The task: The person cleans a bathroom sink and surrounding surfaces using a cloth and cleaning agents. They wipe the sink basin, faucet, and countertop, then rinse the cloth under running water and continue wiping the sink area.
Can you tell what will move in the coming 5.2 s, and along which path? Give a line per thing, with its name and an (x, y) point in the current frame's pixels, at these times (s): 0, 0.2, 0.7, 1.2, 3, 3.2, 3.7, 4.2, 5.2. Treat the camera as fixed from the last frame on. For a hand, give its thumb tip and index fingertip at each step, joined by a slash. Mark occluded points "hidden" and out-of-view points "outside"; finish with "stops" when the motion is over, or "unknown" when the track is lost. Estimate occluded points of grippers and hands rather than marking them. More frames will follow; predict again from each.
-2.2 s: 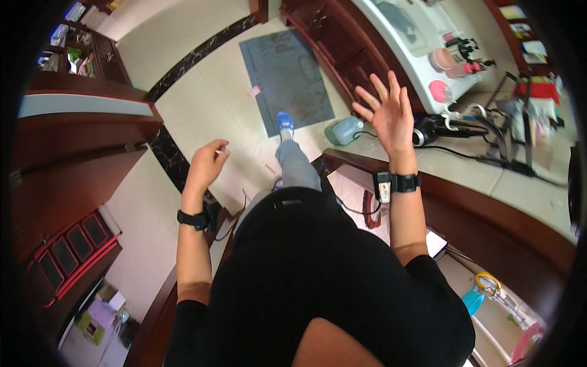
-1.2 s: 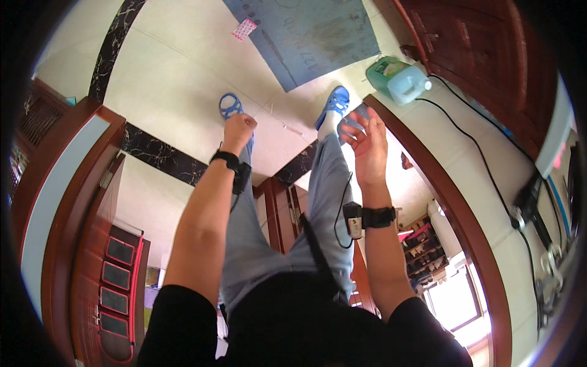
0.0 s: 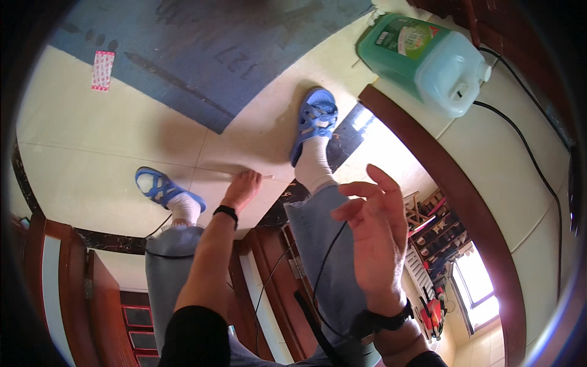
plastic jug of green detergent: (425, 62) (425, 62) (425, 62) (425, 62) (425, 62) (425, 62) (425, 62) (425, 62) outside
pink and white wrapper: (103, 71) (103, 71) (103, 71) (103, 71) (103, 71) (103, 71) (103, 71) (110, 63) (429, 25)
tan adhesive bandage strip: (264, 177) (255, 183) (352, 82) (347, 72) (373, 21) (379, 48) (248, 31) (105, 73) (426, 16)
thin cotton swab stick: hidden hidden hidden hidden (357, 46) (372, 41) (239, 17) (98, 54) hidden
left hand: (254, 181)/(254, 177) (244, 179)/(245, 175) (336, 91)/(337, 90) (335, 69)/(328, 68) (352, 19)/(354, 14) (357, 48)/(359, 44) (295, 92)/(295, 89) (114, 66)/(101, 73) (397, 41)/(369, 32)
right hand: (369, 202)/(369, 166) (364, 195)/(367, 161) (384, 180)/(381, 157) (396, 178)/(402, 159) (406, 161)/(397, 153) (407, 160)/(399, 152) (400, 149)/(393, 140) (347, 150)/(341, 134) (357, 139)/(353, 131)

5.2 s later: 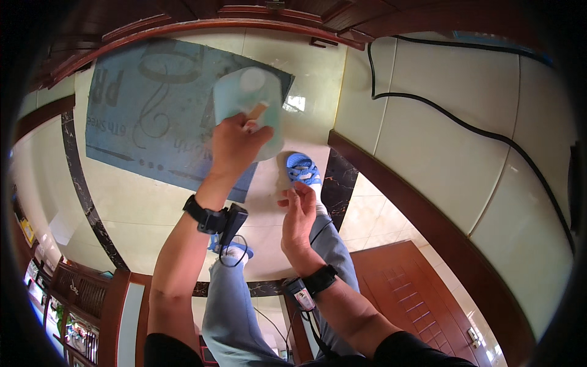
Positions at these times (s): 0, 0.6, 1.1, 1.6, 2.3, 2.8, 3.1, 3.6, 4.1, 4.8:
plastic jug of green detergent: (249, 108) (342, 81) (338, 92) stops
pink and white wrapper: (250, 126) (359, 99) (128, 318) outside hidden outside (514, 315) (532, 271) (530, 219) hidden
tan adhesive bandage strip: (258, 111) (367, 88) (124, 277) outside hidden (507, 354) (521, 299) (533, 260) (530, 211) hidden
thin cotton swab stick: hidden (379, 76) (113, 272) outside hidden (520, 346) (528, 292) (538, 255) (533, 208) hidden
left hand: (265, 130)/(254, 134) (367, 103)/(351, 104) (122, 282)/(129, 275) outside unknown
right hand: (291, 190)/(293, 185) (310, 188)/(311, 183) (296, 198)/(303, 190) outside/(265, 361) unknown

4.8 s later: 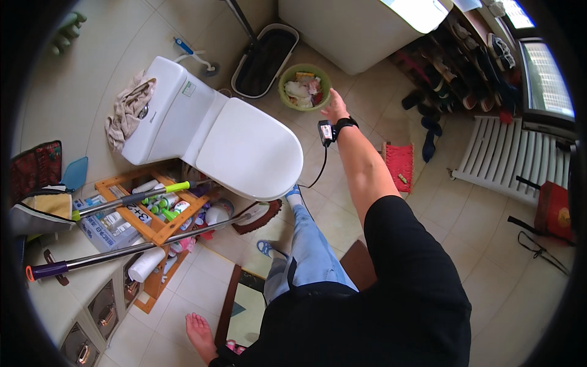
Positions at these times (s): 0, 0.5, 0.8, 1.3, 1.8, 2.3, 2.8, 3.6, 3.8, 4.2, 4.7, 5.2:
left hand: (185, 316)/(189, 314) (200, 321)/(201, 314) (223, 337)/(224, 333) (250, 353)/(250, 352) outside outside (178, 360)/(179, 356) (176, 366)/(176, 365) (170, 366)/(170, 363) outside (153, 362)/(155, 361) (146, 364)/(149, 362)
right hand: (329, 88)/(328, 95) (321, 158)/(329, 167) (290, 179)/(303, 185) (237, 289)/(235, 289) (208, 352)/(200, 344) (197, 319)/(196, 314) (220, 316)/(221, 310) (201, 363)/(202, 356) (175, 364)/(176, 360) (141, 348)/(146, 350) (130, 333)/(131, 335) (130, 337)/(129, 336)

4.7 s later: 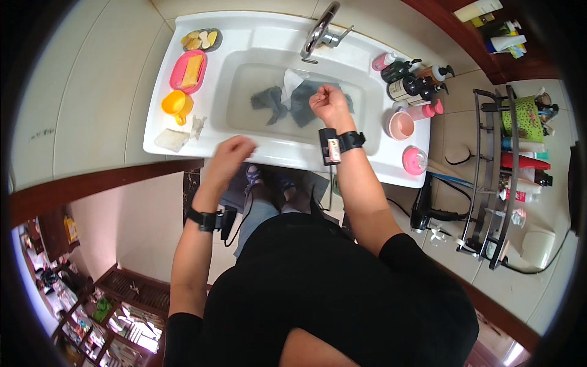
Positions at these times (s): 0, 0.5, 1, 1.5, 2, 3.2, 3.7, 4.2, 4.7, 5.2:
folded white cleaning cloth: (171, 139) (171, 139) (171, 139) (171, 139) (171, 139) (167, 138) (233, 60) (293, 42) (286, 48) (294, 38)
left hand: (248, 143)/(253, 151) (309, 133)/(302, 141) (299, 133)/(300, 146) (310, 125)/(306, 141) (223, 44)/(222, 47) (176, 149)/(175, 137) (231, 72)/(226, 61) (291, 52)/(299, 45) (284, 56)/(291, 48) (300, 52)/(307, 43)
right hand: (322, 85)/(324, 87) (321, 83)/(327, 81) (345, 86)/(343, 90) (340, 79)/(345, 81) (223, 99)/(230, 121) (307, 126)/(306, 131) (327, 149)/(332, 144) (332, 162)/(340, 151) stops

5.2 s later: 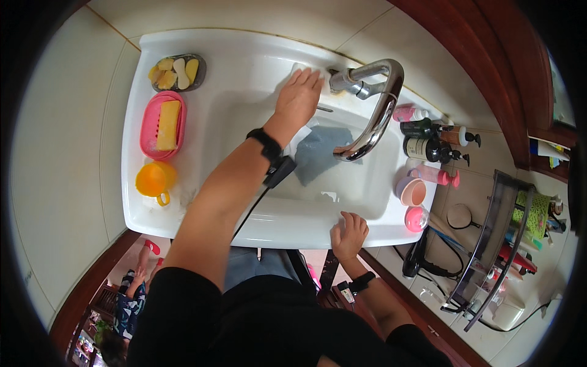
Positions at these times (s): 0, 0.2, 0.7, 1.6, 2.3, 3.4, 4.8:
folded white cleaning cloth: (305, 75) (313, 90) (328, 84) (331, 82) (342, 73) (321, 91) (306, 78)
left hand: (312, 96)/(321, 83) (314, 103)/(323, 91) (321, 89)/(322, 85) (327, 89)/(330, 89) (346, 89)/(350, 82) (326, 103)/(332, 98) (318, 99)/(325, 92)

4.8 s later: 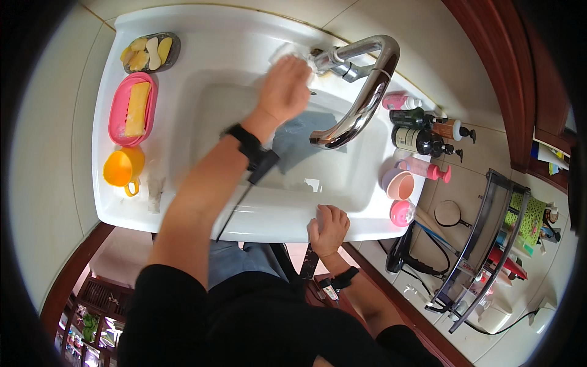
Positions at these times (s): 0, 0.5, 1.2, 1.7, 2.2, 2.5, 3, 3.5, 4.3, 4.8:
folded white cleaning cloth: (292, 57) (319, 83) (299, 67) (302, 68) (303, 68) (299, 58) (300, 60) (280, 52) (194, 46) (191, 48)
left hand: (304, 81)/(312, 73) (315, 93)/(320, 85) (299, 80)/(306, 75) (305, 85)/(315, 81) (288, 81)/(304, 73) (314, 82)/(311, 62) (304, 83)/(305, 73) (283, 73)/(287, 58) (203, 68)/(202, 53) (196, 46)/(197, 41)

